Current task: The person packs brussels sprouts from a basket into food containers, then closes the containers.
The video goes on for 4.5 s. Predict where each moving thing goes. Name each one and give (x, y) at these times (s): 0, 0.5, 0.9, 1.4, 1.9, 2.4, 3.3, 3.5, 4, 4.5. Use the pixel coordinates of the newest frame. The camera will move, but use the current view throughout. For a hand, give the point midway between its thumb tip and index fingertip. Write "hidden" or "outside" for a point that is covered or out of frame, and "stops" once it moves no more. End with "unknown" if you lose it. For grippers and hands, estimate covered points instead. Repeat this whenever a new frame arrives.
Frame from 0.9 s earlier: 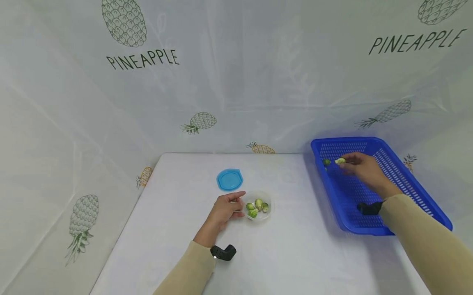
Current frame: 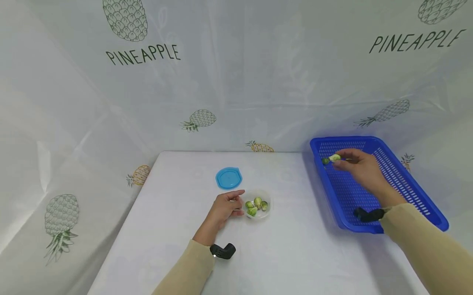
pale green brussels sprout: (335, 158) (329, 159) (323, 161) (314, 165) (302, 172) (290, 182) (271, 197) (267, 200) (265, 204) (264, 206)
right hand: (340, 159) (335, 160) (328, 162) (318, 166) (306, 174) (293, 184) (273, 199) (270, 202) (266, 206) (267, 207)

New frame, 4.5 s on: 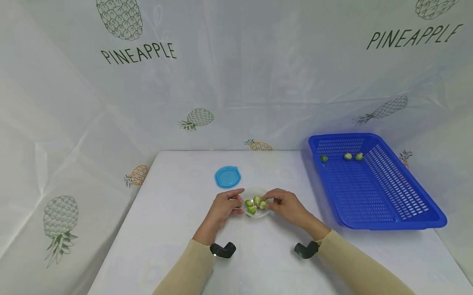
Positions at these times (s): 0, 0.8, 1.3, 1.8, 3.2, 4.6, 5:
right hand: (266, 205) (266, 204) (270, 196) (282, 184) (336, 153) (329, 170) (332, 170)

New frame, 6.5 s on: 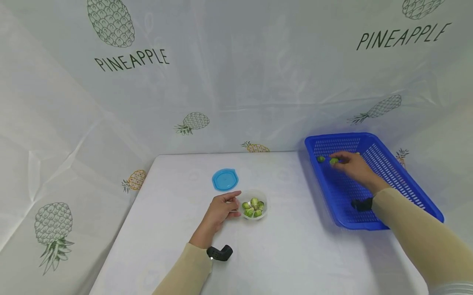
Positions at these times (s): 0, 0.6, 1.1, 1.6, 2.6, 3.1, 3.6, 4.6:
green brussels sprout: (334, 161) (332, 161) (331, 160) (324, 161) (310, 165) (302, 169) (292, 177) (268, 190)
right hand: (335, 161) (335, 161) (334, 160) (329, 163) (313, 166) (305, 170) (293, 179) (269, 193)

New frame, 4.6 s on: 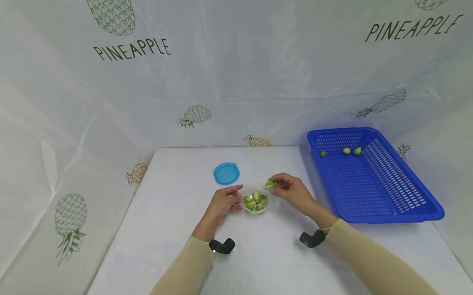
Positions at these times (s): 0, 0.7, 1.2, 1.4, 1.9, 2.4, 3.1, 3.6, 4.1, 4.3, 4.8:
green brussels sprout: (271, 185) (261, 194) (260, 199) stops
right hand: (272, 188) (263, 197) (262, 199) (262, 200) (264, 197) (266, 193) (282, 174) (326, 139) (340, 135) (336, 138) (335, 146)

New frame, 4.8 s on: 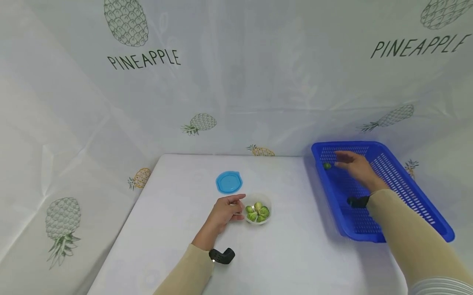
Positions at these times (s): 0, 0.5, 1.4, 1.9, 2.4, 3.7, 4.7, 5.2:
dark green brussels sprout: (327, 166) (327, 166) (336, 170) (338, 166) (336, 163) (337, 162) (317, 168) (301, 175)
right hand: (340, 158) (334, 164) (339, 171) (341, 166) (341, 164) (340, 161) (322, 168) (304, 175)

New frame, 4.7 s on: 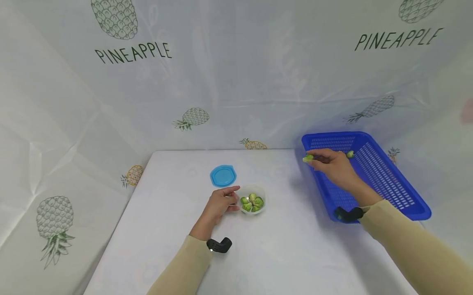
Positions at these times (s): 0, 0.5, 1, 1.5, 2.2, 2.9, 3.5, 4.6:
dark green brussels sprout: (307, 158) (292, 165) (270, 175) (254, 183) (250, 188) (245, 194) stops
right hand: (312, 158) (295, 166) (272, 177) (255, 186) (251, 189) (252, 188) (252, 186) (281, 160)

